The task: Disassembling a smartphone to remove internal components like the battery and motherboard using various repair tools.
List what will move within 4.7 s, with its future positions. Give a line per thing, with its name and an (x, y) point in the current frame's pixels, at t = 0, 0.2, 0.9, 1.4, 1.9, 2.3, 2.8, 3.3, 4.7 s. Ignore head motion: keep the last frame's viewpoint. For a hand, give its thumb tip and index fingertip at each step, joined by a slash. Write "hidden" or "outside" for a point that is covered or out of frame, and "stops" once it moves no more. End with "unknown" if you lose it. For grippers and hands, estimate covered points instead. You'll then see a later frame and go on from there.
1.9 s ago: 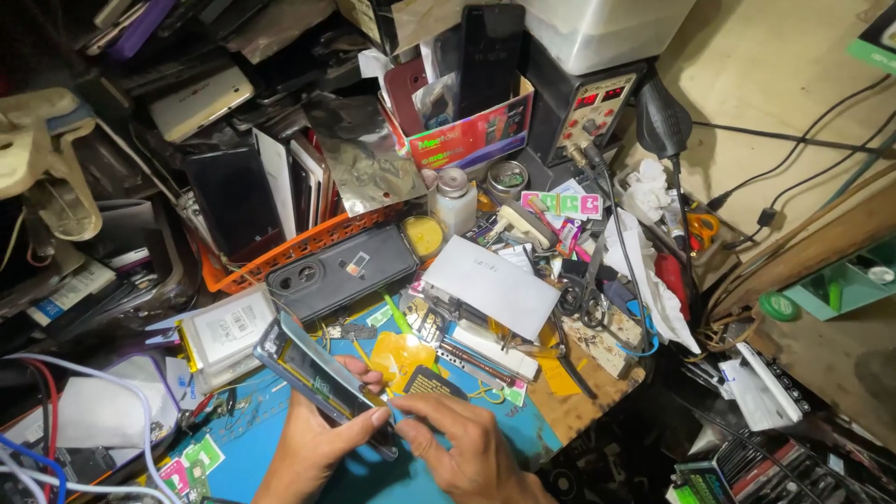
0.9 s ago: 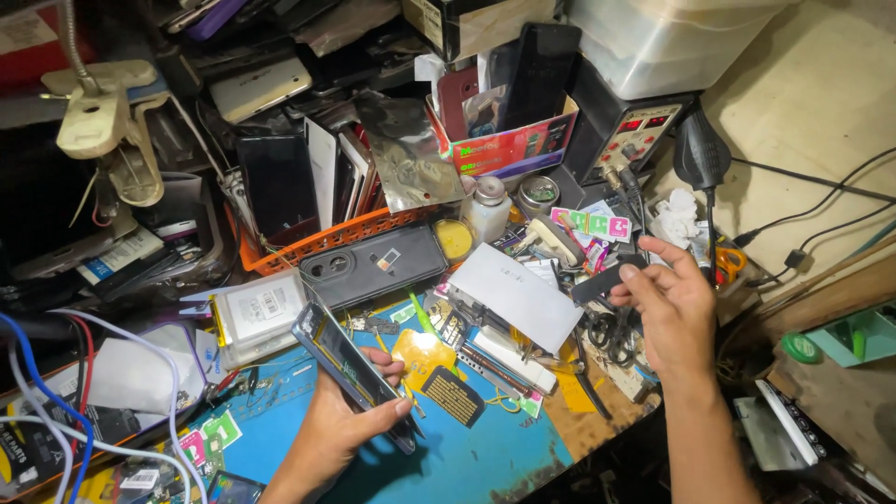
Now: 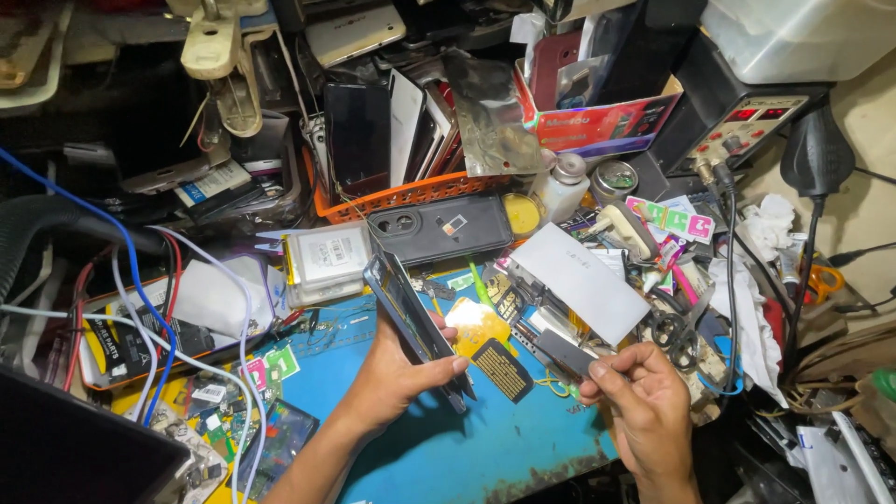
smartphone body: (410, 329) (411, 330) (412, 328) (411, 328) (413, 329) (414, 327) (415, 325) (406, 327) (431, 323)
flat black pry tool: (566, 354) (555, 360) (522, 412) (513, 414) (520, 434) (544, 423) (577, 384) (662, 336) hidden
left hand: (461, 363)/(429, 312) (463, 363)/(429, 311) (463, 364)/(429, 307) (464, 366)/(431, 306) (464, 366)/(432, 306) (465, 365)/(430, 307) (464, 366)/(431, 310) (456, 366)/(435, 319) (452, 368)/(420, 279)
right hand: (600, 368)/(616, 368) (589, 375)/(604, 375) (552, 431)/(508, 404) (531, 435)/(501, 401) (547, 458)/(514, 425) (527, 423)/(558, 431) (573, 384)/(575, 379) (657, 353)/(656, 339) (764, 250)/(754, 245)

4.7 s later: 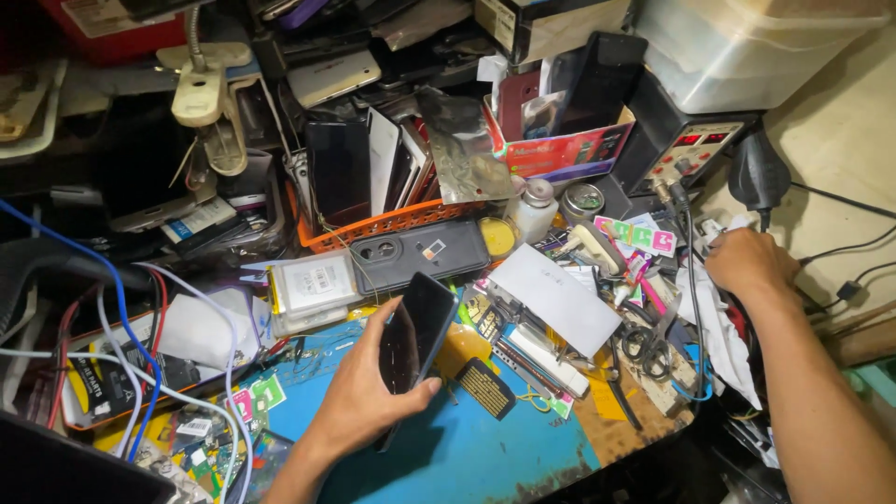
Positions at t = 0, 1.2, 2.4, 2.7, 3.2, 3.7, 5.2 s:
smartphone body: (413, 343) (397, 376) (397, 376) (397, 376) (397, 376) (432, 364) (402, 365)
flat black pry tool: hidden (494, 370) (482, 412) (466, 421) (532, 383) (573, 398) (458, 309)
crumpled white tissue: (728, 231) (467, 416) (432, 365) (463, 371) (458, 379) (524, 369) (596, 313)
left hand: (435, 385)/(402, 302) (468, 406)/(476, 387) (423, 349)/(414, 382) (463, 388)/(450, 405) (448, 377)/(459, 377) (468, 393)/(435, 324) (436, 381)/(406, 305)
right hand: (721, 260)/(713, 256) (504, 376)/(487, 366) (487, 400)/(486, 399) (480, 392)/(478, 390) (542, 358)/(546, 353) (534, 396)/(532, 375) (416, 335)/(407, 304)

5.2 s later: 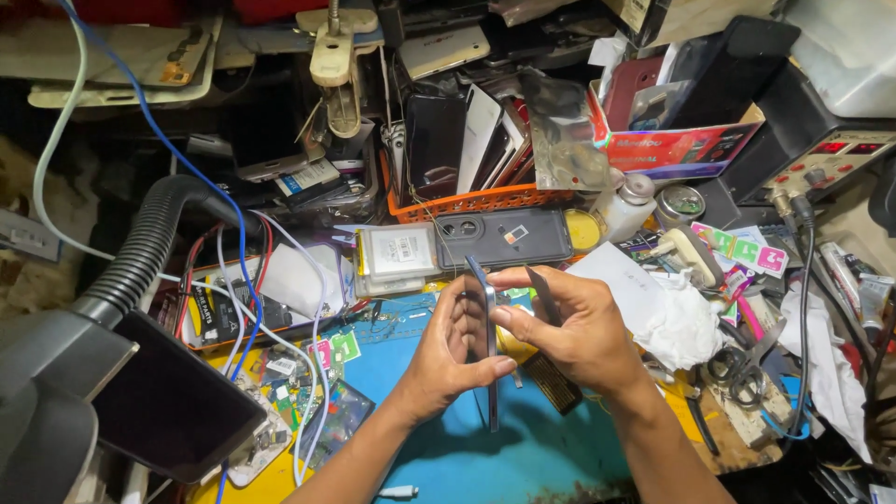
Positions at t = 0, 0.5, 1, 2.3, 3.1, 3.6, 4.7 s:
smartphone body: (486, 340) (475, 338) (460, 324) stops
light blue phone back cover: (491, 336) (489, 319) (474, 306) stops
flat black pry tool: (543, 294) (546, 289) (518, 373) (529, 385) (528, 421) stops
left hand: (510, 362)/(485, 284) (495, 347)/(475, 274) (483, 341)/(448, 257) (500, 329)/(438, 258) (501, 334)/(439, 263) stops
right hand: (498, 313)/(492, 282) (514, 298)/(509, 272) (490, 390)/(495, 381) (536, 406)/(533, 373) (520, 405)/(511, 397) (509, 396)/(509, 386) (511, 400)/(513, 401)

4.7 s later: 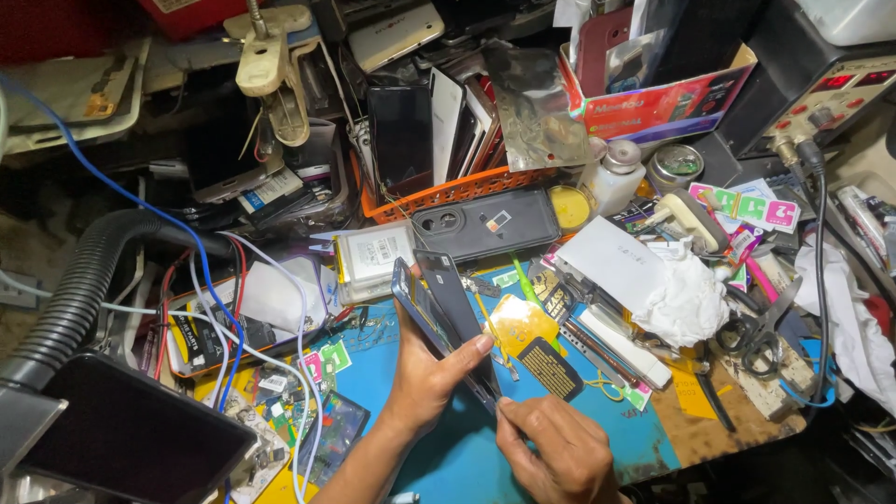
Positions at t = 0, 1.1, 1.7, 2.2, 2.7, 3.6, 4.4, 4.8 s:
right hand: (500, 404)/(501, 406) (501, 415)/(506, 421) (505, 407)/(508, 413) (504, 403)/(504, 384) (514, 418)/(511, 421) (502, 410)/(514, 411) (501, 405)/(510, 411) (505, 404)/(511, 421)

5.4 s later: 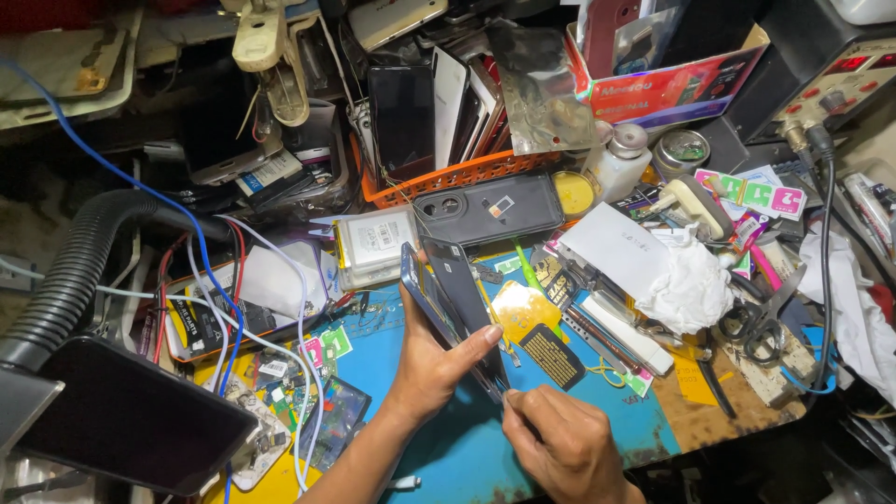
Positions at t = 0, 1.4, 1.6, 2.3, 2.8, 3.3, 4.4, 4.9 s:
flat black pry tool: (528, 423) (521, 413) (525, 420) (524, 421) (535, 423) (533, 421) (576, 349) (549, 378)
left hand: (494, 331)/(423, 253) (495, 333)/(423, 251) (495, 333)/(425, 253) (495, 333)/(426, 253) (495, 332)/(427, 253) (495, 332)/(427, 252) (484, 322)/(442, 270) (463, 321)/(467, 296)
right hand: (510, 398)/(518, 415) (497, 388)/(508, 398) (507, 398)/(517, 414) (505, 400)/(515, 414) (516, 396)/(527, 417) (510, 401)/(520, 407) (576, 347)/(583, 336) (519, 354)/(516, 347)

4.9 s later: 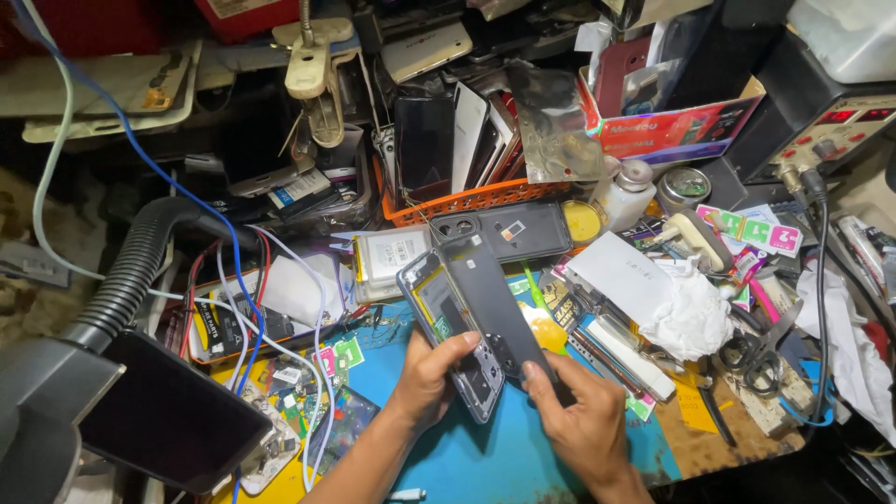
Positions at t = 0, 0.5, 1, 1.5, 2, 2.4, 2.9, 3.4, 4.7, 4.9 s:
smartphone body: (451, 336) (447, 331) (377, 306) (412, 321) (456, 324) (524, 405) (497, 389) (496, 386) (492, 380) (487, 372)
light blue phone back cover: (493, 308) (559, 280) (507, 238) (485, 242) (485, 242) (485, 242) (482, 234) (529, 219) (493, 225) (489, 227)
left hand: (476, 334)/(479, 312) (445, 321)/(482, 285) (357, 293)/(374, 228) (404, 307)/(444, 276) (446, 313)/(486, 280) (459, 313)/(554, 381) (507, 393)/(536, 414) (508, 399)/(534, 407) (507, 394)/(531, 401) (500, 379)/(527, 381)
right hand: (528, 369)/(525, 362) (589, 347)/(581, 341) (584, 263)/(565, 236) (569, 267)/(542, 229) (541, 341)/(517, 325) (575, 312)/(555, 343) (525, 255)/(518, 234) (576, 191)/(565, 180) (550, 241)/(515, 223) (544, 256)/(513, 231)

